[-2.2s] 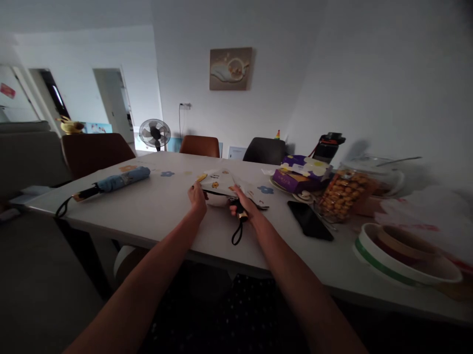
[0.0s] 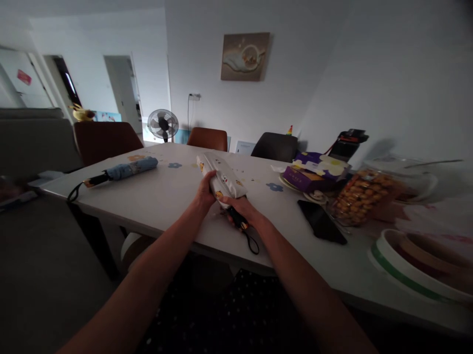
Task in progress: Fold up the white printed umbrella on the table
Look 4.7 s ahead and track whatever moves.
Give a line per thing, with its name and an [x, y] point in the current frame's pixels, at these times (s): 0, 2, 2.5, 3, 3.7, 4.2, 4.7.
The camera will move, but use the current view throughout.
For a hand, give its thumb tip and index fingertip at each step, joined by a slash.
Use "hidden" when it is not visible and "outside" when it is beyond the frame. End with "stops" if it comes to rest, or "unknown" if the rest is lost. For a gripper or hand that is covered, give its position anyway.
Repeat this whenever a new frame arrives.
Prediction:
white printed folding umbrella: [223, 184] [233, 188] [233, 187] [230, 185] [235, 178] [244, 174] [244, 175]
left hand: [217, 172]/[223, 170] [261, 198]/[262, 197] [267, 188]/[269, 187] [213, 180]/[213, 180] [210, 188]/[206, 187] [208, 185]/[206, 179] [243, 166]/[241, 172]

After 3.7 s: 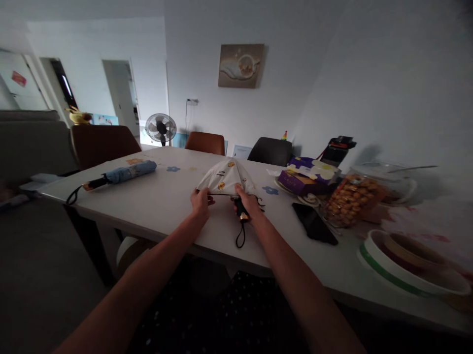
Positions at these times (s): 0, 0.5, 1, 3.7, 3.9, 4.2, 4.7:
white printed folding umbrella: [232, 182] [241, 178] [240, 179] [229, 191] [230, 188] [228, 187] [231, 186]
left hand: [208, 191]/[205, 190] [206, 188]/[205, 182] [240, 170]/[238, 176] [261, 198]/[264, 197] [255, 180]/[256, 180] [216, 183]/[214, 183] [206, 185]/[209, 187]

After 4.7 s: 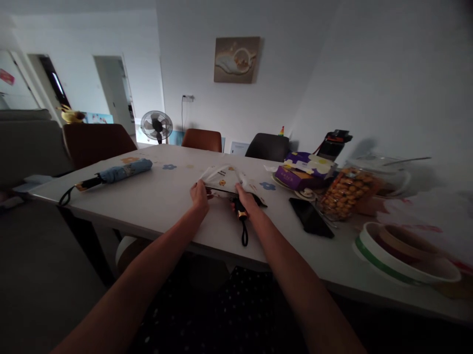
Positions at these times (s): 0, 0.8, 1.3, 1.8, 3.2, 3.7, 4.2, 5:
white printed folding umbrella: [228, 183] [232, 176] [220, 182] [219, 186] [226, 188] [225, 187] [225, 187] [222, 183]
left hand: [203, 182]/[206, 184] [223, 181]/[225, 176] [217, 174]/[220, 174] unknown
right hand: [236, 183]/[232, 196] [227, 187]/[231, 184] [217, 194]/[222, 203] [217, 195]/[219, 207] unknown

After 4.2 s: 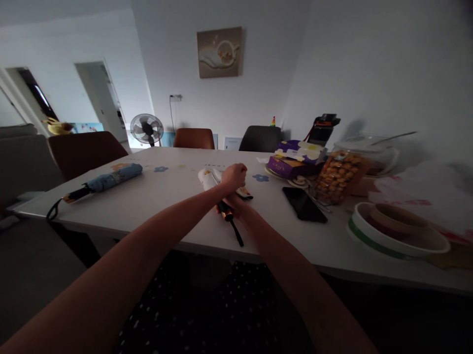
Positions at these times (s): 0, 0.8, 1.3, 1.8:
white printed folding umbrella: [215, 183] [211, 180] [213, 179] [219, 174]
left hand: [244, 173]/[247, 173] [183, 188]/[183, 186] [186, 188]/[188, 180] [223, 167]/[219, 169]
right hand: [215, 189]/[214, 197] [220, 180]/[219, 195] [215, 186]/[219, 196] [214, 183]/[218, 192]

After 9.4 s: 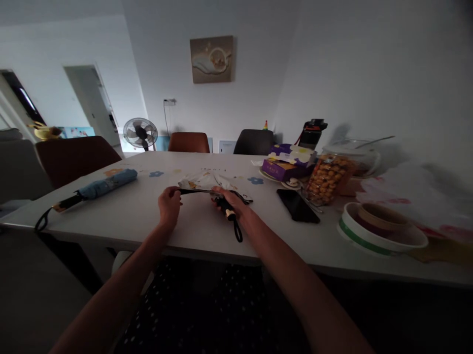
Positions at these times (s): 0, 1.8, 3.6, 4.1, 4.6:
white printed folding umbrella: [212, 184] [213, 183] [199, 188] [217, 172] [227, 170]
left hand: [178, 193]/[181, 189] [211, 174]/[212, 173] unknown
right hand: [214, 187]/[213, 192] [210, 194]/[210, 200] [212, 187]/[209, 202] [224, 176]/[217, 188] [233, 170]/[226, 182]

